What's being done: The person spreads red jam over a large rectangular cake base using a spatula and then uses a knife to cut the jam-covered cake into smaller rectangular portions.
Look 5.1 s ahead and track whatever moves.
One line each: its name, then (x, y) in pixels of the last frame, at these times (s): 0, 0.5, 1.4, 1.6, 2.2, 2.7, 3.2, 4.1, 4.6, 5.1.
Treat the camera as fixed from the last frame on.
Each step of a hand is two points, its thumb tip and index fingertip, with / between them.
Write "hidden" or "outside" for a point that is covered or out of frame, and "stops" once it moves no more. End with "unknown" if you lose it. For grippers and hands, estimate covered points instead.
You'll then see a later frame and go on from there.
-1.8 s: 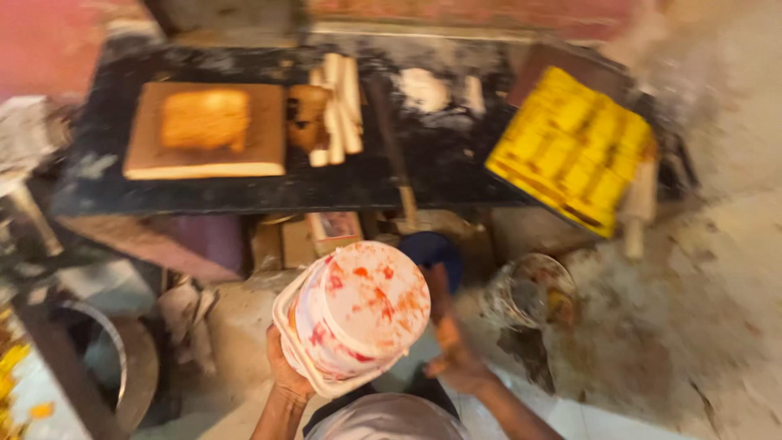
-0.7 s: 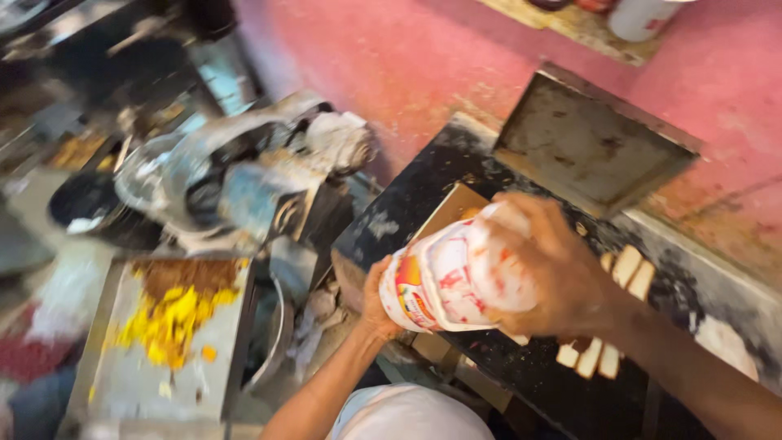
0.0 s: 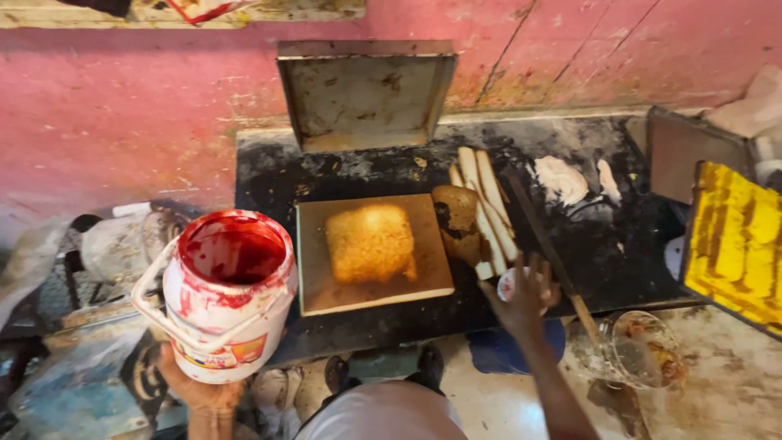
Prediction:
white plastic jam jar: (229, 303) (236, 298) (342, 264) (326, 264) (264, 227) (301, 205) (306, 192) (319, 188) (303, 192) (319, 183)
round white jar lid: (518, 287) (541, 289) stops
long wooden-handled spatula knife: (553, 259) (553, 259) (553, 259) (553, 259) (554, 258) (570, 252) (499, 244) (446, 263) (489, 240) (451, 227)
left hand: (166, 342)/(193, 299) (198, 314)/(224, 275) (284, 297)/(305, 263) (295, 285)/(316, 252) (301, 238)/(327, 209) (249, 213)/(285, 178) (251, 191)/(295, 160) (268, 176)/(300, 154) (251, 180)/(279, 161) (266, 172)/(299, 145)
right hand: (476, 287)/(511, 253) (391, 283)/(405, 235) (439, 322)/(446, 206) (409, 324)/(406, 228) (553, 273)/(555, 257) (563, 260)/(559, 236) (449, 241)/(406, 201) (427, 268)/(410, 248) (482, 252)/(456, 224) (438, 239)/(404, 220)

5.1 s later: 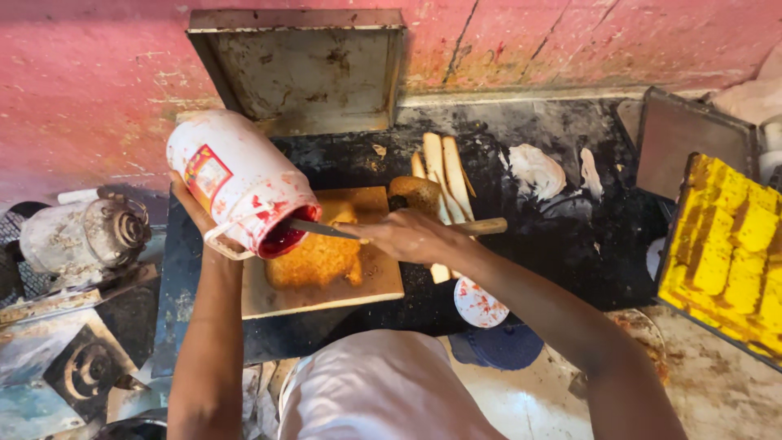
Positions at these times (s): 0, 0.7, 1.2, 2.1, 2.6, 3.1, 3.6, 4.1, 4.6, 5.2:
white plastic jam jar: (242, 183) (236, 176) (244, 174) (230, 172) (230, 167) (233, 165) (222, 173) (264, 194) (454, 142) (502, 95)
long wooden-handled spatula knife: (385, 233) (425, 230) (402, 197) (422, 201) (440, 195) (432, 204) (438, 217) (430, 233) (592, 221) (627, 86)
left hand: (167, 178)/(216, 139) (163, 171)/(205, 136) (171, 162)/(217, 126) (154, 167)/(196, 125) (149, 160)/(197, 119) (150, 159)/(198, 119) (144, 180)/(190, 138) (277, 204)/(224, 162) (454, 127)/(455, 101) (480, 115)/(500, 126)
right hand: (377, 243)/(336, 224) (443, 243)/(405, 223) (402, 206)/(348, 206) (417, 202)/(361, 199) (440, 197)/(383, 207) (418, 213)/(366, 210) (450, 220)/(403, 206) (427, 243)/(379, 203) (535, 209)/(506, 165) (569, 90)/(558, 88)

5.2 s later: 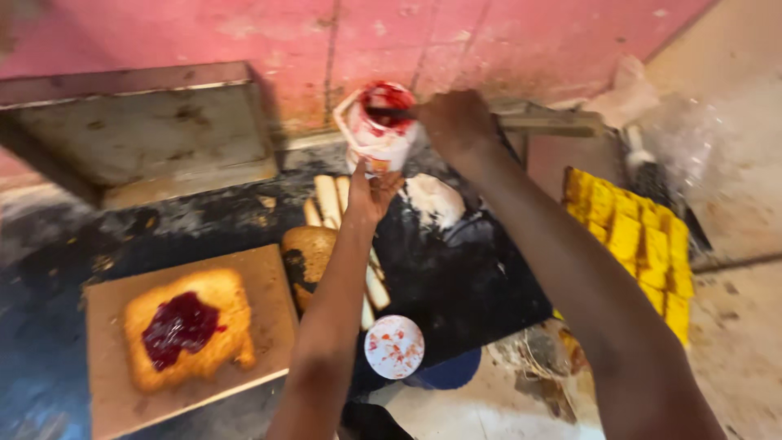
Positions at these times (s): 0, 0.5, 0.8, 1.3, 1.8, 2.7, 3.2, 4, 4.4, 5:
long wooden-handled spatula knife: (477, 120) (308, 325) (267, 365) (239, 368) (266, 362) (253, 373) (249, 366) (239, 386) (194, 366) (218, 386)
left hand: (361, 152)/(383, 159) (50, 405)/(31, 398) (66, 396)/(21, 387) (50, 378)/(11, 363) (50, 379)/(15, 363) (54, 379)/(24, 360) (59, 376)/(28, 358) (60, 378)/(27, 359) stops
right hand: (429, 126)/(421, 124) (331, 347)/(316, 323) (282, 381)/(257, 351) (251, 405)/(240, 368) (276, 411)/(259, 370) (265, 404)/(256, 367) (253, 404)/(237, 366) (253, 408)/(247, 373) (199, 389)/(186, 357) (236, 401)/(224, 369)

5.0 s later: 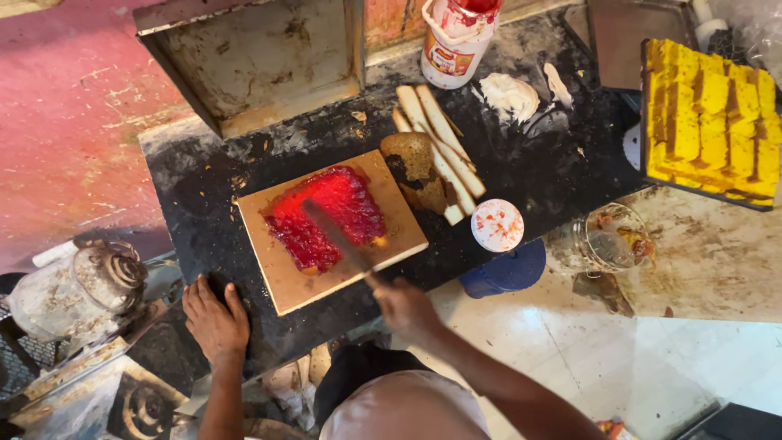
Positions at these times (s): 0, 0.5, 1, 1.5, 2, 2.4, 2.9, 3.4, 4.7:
long wooden-handled spatula knife: (371, 279) (396, 274) (374, 251) (394, 266) (382, 276) (346, 260) (400, 288) (396, 265) (378, 256)
right hand: (388, 290)/(374, 264) (402, 279)/(396, 255) (380, 271)/(369, 257) (386, 281)/(381, 257) (384, 288)/(367, 266) (352, 267)/(336, 248) (401, 321)/(384, 292) (401, 290)/(389, 268) (380, 282)/(370, 258)

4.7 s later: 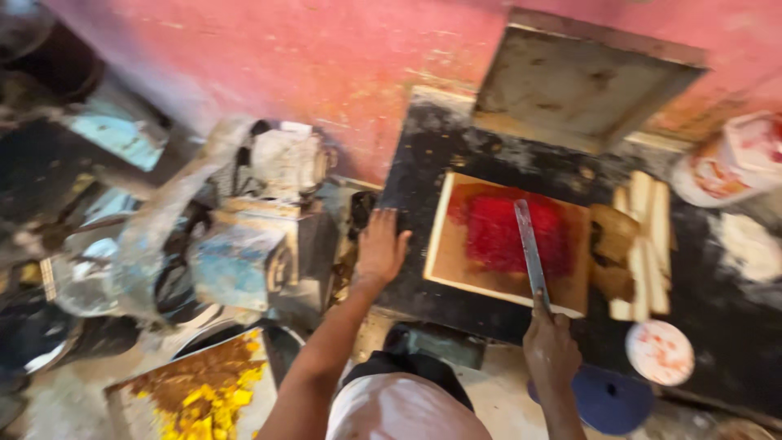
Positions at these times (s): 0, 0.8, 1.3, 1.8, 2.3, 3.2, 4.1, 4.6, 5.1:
long wooden-handled spatula knife: (540, 297) (491, 275) (524, 251) (597, 315) (549, 317) (499, 309) (523, 335) (525, 282) (520, 309)
right hand: (526, 319)/(530, 293) (486, 290)/(487, 263) (527, 264)/(517, 241) (592, 330)/(578, 304) (542, 337)/(540, 305) (503, 327)/(504, 305) (525, 351)/(519, 324) (518, 296)/(513, 268) (516, 310)/(522, 284)

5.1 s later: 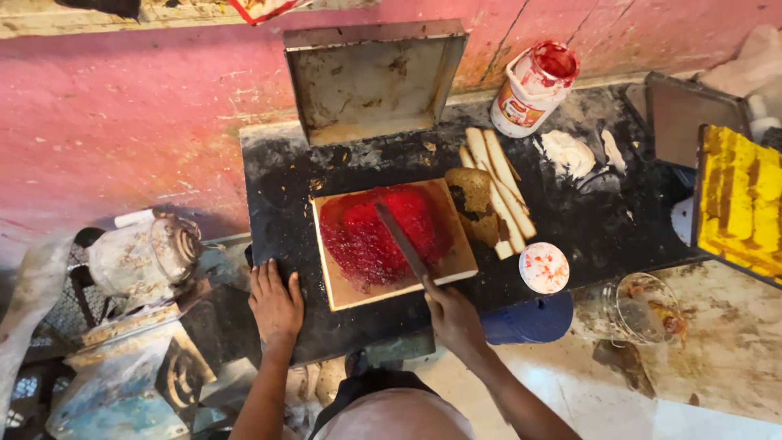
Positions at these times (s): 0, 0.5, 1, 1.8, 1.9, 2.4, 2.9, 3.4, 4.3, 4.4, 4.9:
long wooden-handled spatula knife: (430, 286) (369, 271) (453, 278) (472, 261) (464, 266) (454, 271) (443, 271) (444, 307) (450, 290) (469, 283) (478, 266)
right hand: (428, 288)/(421, 264) (372, 280)/(365, 255) (441, 285)/(441, 259) (465, 273)/(462, 251) (465, 274)/(463, 254) (463, 281)/(450, 266) (448, 291)/(436, 273) (454, 335)/(440, 309) (448, 315)/(444, 287) (464, 303)/(462, 277) (465, 288)/(465, 269)

